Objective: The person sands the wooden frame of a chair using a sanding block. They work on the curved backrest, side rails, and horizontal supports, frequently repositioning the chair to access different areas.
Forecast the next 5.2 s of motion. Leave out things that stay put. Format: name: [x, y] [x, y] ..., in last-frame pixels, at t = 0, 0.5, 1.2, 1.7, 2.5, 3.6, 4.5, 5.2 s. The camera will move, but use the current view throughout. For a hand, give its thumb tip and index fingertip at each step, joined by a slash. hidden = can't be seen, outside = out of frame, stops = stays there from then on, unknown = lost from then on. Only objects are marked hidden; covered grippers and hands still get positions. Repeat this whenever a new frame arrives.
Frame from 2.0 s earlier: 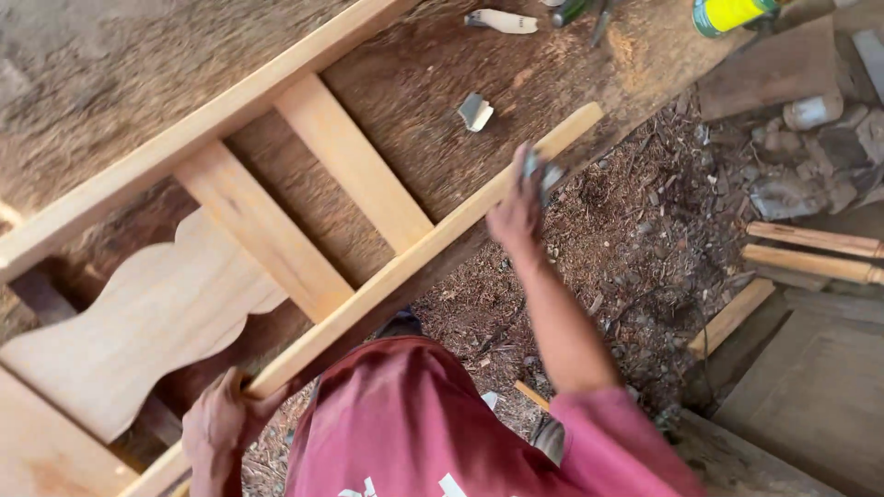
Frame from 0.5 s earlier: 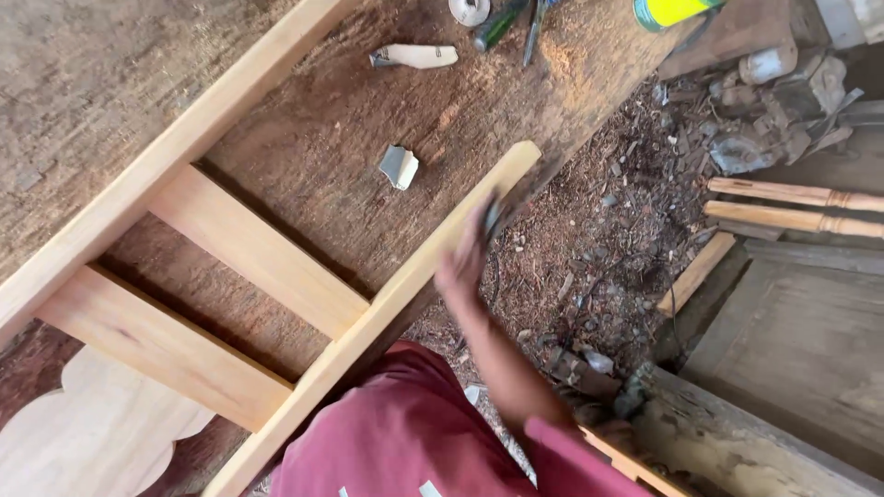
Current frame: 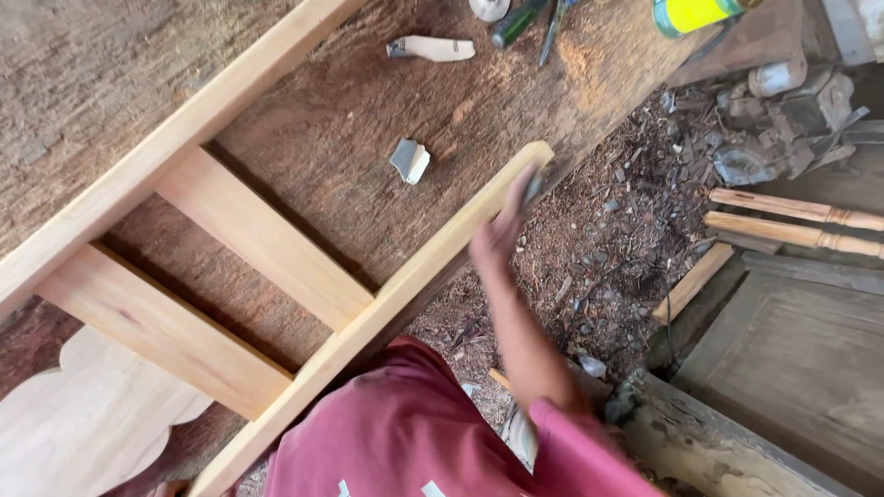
gray sanding block: [532, 188] [504, 213] [494, 186] [476, 203] [407, 284] outside outside outside
unfinished wooden chair back frame: hidden [169, 333] [187, 325] [194, 323] [198, 316] outside outside outside
right hand: [486, 194]/[538, 157] [475, 254]/[480, 180] [492, 226]/[461, 205] [469, 235]/[445, 224] [422, 317]/[364, 292] outside outside outside

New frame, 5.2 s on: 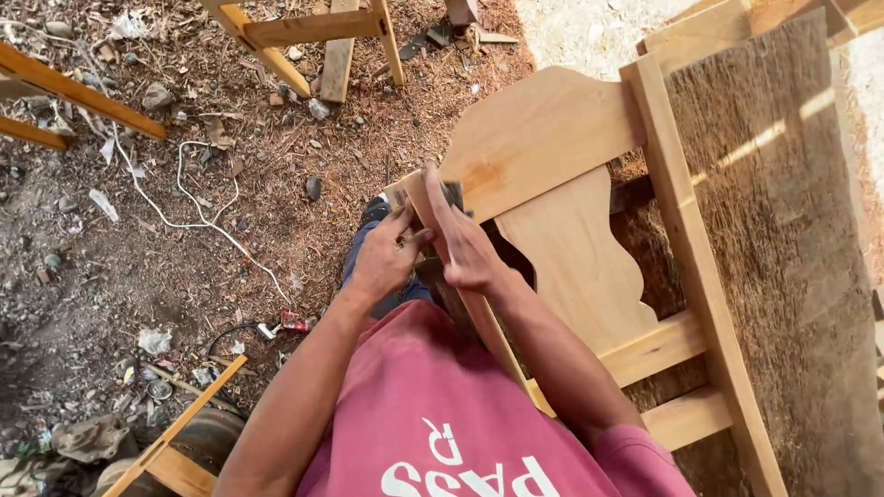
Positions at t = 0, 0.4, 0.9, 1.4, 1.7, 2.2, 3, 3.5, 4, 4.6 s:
gray sanding block: [447, 199] [448, 200] [468, 219] [554, 168] [597, 174] [594, 180] [491, 196] [513, 194] [555, 152] [589, 128]
unfinished wooden chair back frame: [638, 352] [643, 353] [641, 351] [617, 364] [627, 367] [627, 360] [609, 349] [607, 343] [613, 348] [622, 335]
left hand: [438, 230]/[419, 201] [436, 231]/[424, 202] [432, 230]/[423, 208] [412, 236]/[386, 180] [417, 244]/[423, 152] [421, 241]/[432, 176] [416, 243]/[430, 187] [423, 249]/[433, 185] [420, 249]/[433, 189] [420, 242]/[433, 187]
right hand: [439, 287]/[429, 176] [437, 294]/[408, 188] [428, 299]/[441, 205] [480, 198]/[555, 138] [546, 195]/[600, 137] [537, 198]/[597, 141] [444, 233]/[478, 170] [467, 226]/[504, 161] [510, 164]/[547, 105] [541, 150]/[588, 85]

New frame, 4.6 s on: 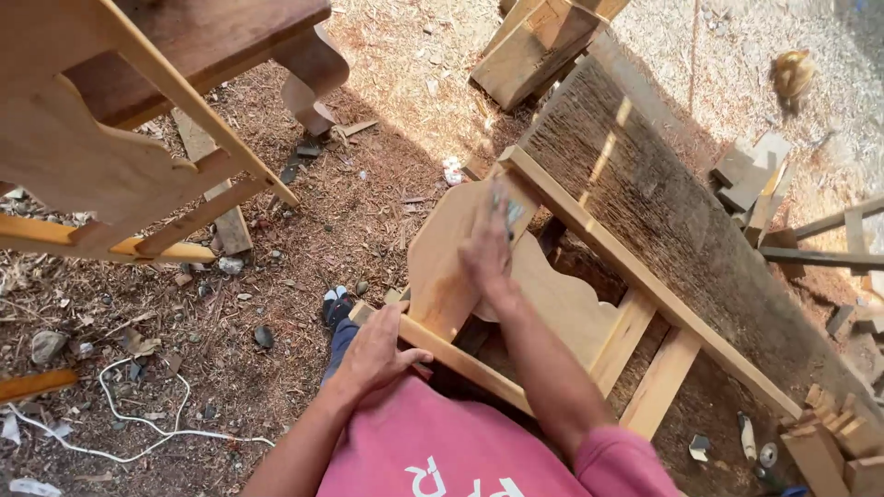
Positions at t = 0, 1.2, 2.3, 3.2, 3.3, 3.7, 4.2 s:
gray sanding block: [507, 210] [477, 223] [466, 325] [454, 272] [461, 312] [484, 320] [474, 329]
unfinished wooden chair back frame: [615, 345] [603, 348] [629, 369] [641, 353] stops
right hand: [480, 239]/[490, 182] [438, 283]/[451, 211] [467, 396]/[437, 330] [406, 328]/[423, 267] [456, 392]/[428, 311] [476, 394]/[452, 321] [484, 413]/[445, 333]

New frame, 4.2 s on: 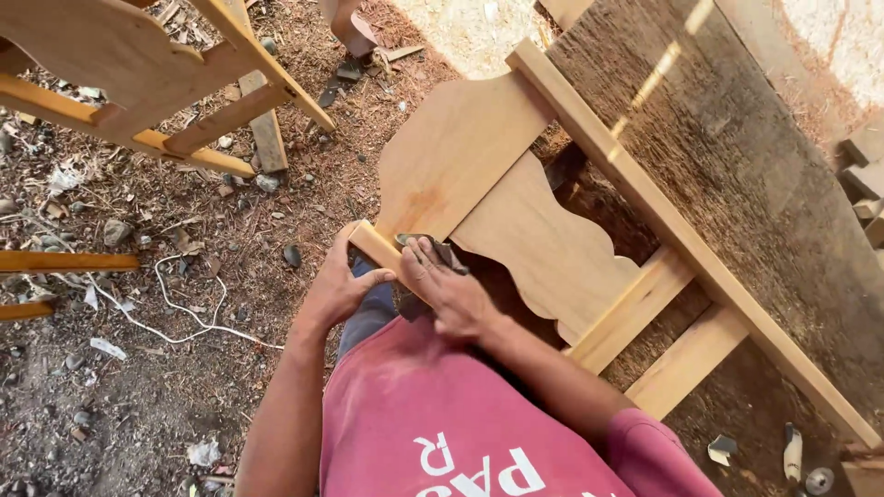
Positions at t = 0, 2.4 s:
gray sanding block: [438, 253] [456, 143]
unfinished wooden chair back frame: [624, 313] [606, 310]
left hand: [397, 276]/[360, 220] [251, 181]/[253, 149]
right hand: [430, 344]/[407, 253] [460, 157]/[473, 119]

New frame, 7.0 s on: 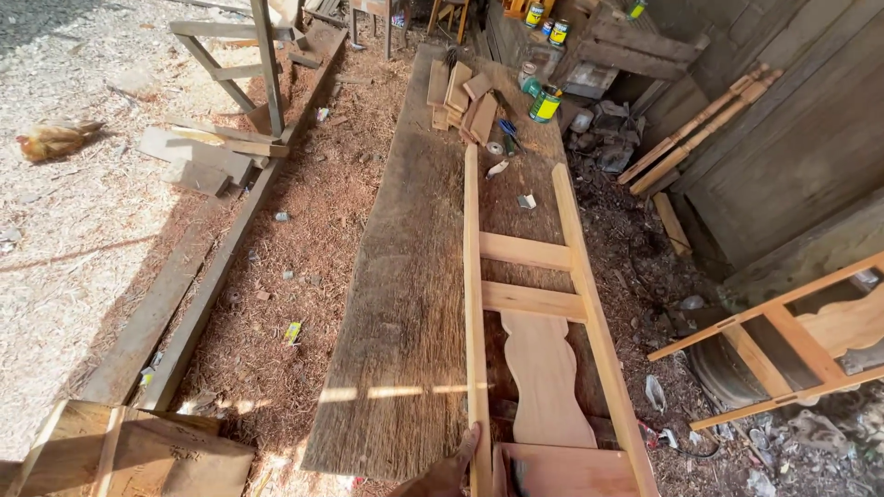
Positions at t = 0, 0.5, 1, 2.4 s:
gray sanding block: hidden [518, 489] outside hidden

